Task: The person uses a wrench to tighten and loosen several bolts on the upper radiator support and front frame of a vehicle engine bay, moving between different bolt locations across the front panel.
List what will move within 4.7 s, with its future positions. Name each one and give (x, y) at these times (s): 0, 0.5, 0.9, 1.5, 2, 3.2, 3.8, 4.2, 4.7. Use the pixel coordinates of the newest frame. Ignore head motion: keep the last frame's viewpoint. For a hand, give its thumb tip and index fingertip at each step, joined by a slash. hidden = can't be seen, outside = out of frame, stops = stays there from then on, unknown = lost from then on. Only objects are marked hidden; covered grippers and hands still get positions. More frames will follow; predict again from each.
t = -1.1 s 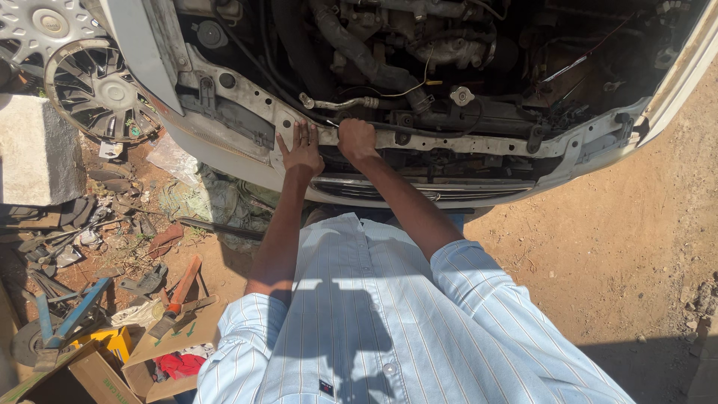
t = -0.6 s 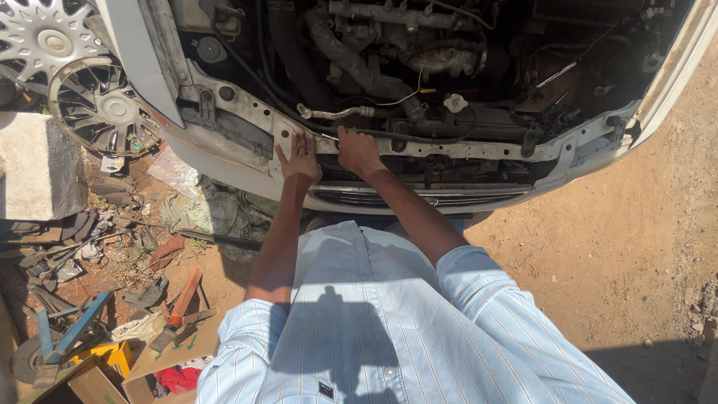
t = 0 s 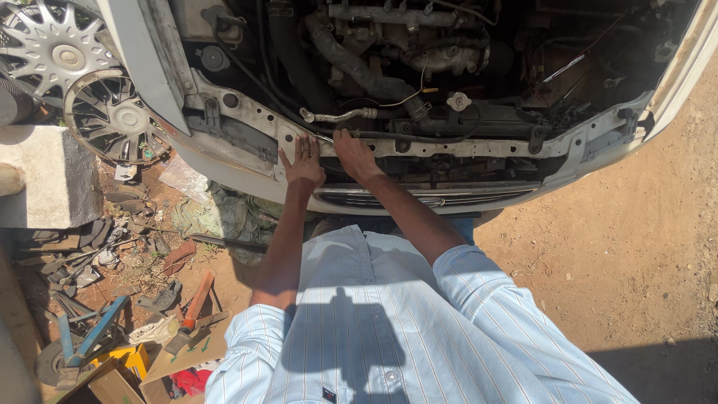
right hand: (346, 148)/(343, 139) (339, 146)/(352, 155) (342, 147)/(350, 149) (340, 146)/(351, 147) (346, 151)/(347, 139) (338, 144)/(350, 143) (343, 149)/(351, 139) (343, 146)/(350, 144) (345, 148)/(350, 133)

